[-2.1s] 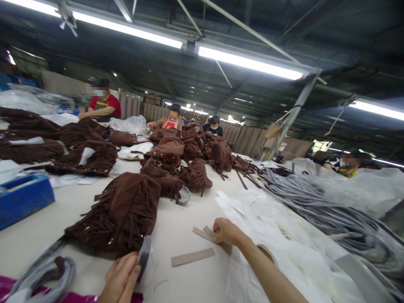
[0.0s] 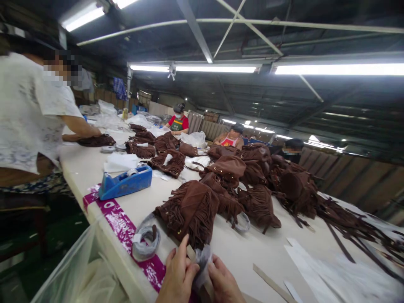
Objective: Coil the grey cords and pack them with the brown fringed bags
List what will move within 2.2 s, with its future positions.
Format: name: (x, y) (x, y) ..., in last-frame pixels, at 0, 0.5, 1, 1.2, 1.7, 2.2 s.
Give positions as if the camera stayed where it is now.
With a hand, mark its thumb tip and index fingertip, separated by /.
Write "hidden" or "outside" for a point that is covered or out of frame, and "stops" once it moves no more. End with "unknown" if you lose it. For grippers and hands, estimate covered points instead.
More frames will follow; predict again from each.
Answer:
coiled grey cord: (202, 268) (202, 267) (200, 262) (196, 261) (193, 257) (196, 254)
small paper strip: (196, 263) (199, 266) (199, 268) (194, 254) (194, 247) (196, 250)
left hand: (193, 263)/(189, 239) (195, 261)/(195, 267) (194, 262)/(190, 271) (192, 262)/(192, 271) (194, 256)/(196, 261) (195, 255)/(197, 261)

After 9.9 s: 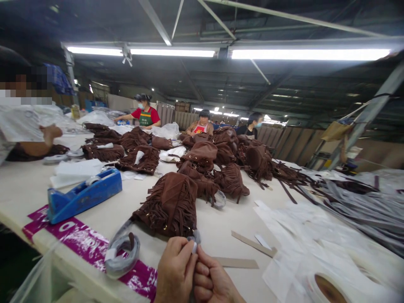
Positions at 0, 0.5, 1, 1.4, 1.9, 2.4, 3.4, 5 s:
coiled grey cord: (195, 244) (196, 255) stops
left hand: (191, 253)/(196, 248) (152, 234)/(164, 226) (130, 255)/(145, 234) (150, 221)/(156, 211) (158, 234)/(154, 239) (163, 227)/(161, 232) (162, 229)/(162, 236) (160, 230)/(164, 237)

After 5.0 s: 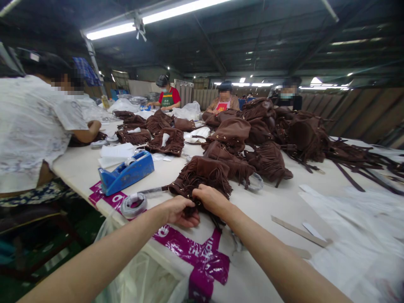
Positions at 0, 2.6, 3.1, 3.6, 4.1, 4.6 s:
brown fringed bag: (202, 181) (191, 191) (192, 192) (193, 191) (192, 190) (195, 188)
white tissue sheet: hidden hidden hidden hidden outside (188, 241)
left hand: (193, 207)/(198, 214) (191, 231)/(189, 232) (189, 231)/(189, 229) (189, 230)/(189, 231) (193, 219)/(194, 226) (195, 220)/(193, 221)
right hand: (197, 197)/(193, 199) outside unknown

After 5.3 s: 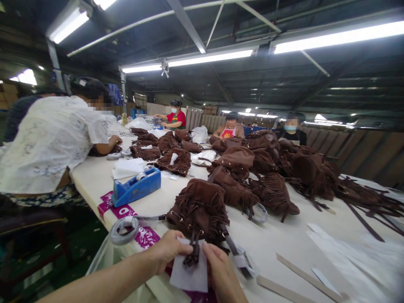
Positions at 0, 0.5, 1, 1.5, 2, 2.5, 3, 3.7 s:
left hand: (192, 251)/(187, 243) (192, 251)/(190, 240) (191, 255)/(190, 243) (193, 257)/(191, 248) (186, 253)/(187, 241) (193, 250)/(191, 246) (198, 241)/(191, 251) (194, 256)/(198, 245)
right hand: (202, 242)/(196, 253) (204, 251)/(199, 249) (200, 250)/(205, 259) (198, 253)/(205, 262) (193, 254)/(201, 254) (194, 253)/(200, 255) (192, 250)/(195, 254) (192, 249)/(191, 251)

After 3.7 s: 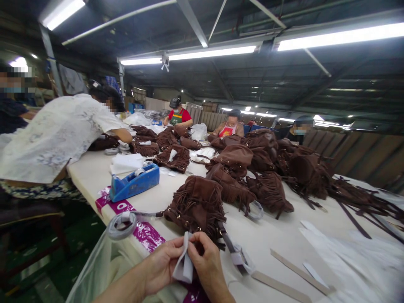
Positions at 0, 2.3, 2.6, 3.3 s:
white tissue sheet: (184, 262) hidden (190, 255) (191, 259)

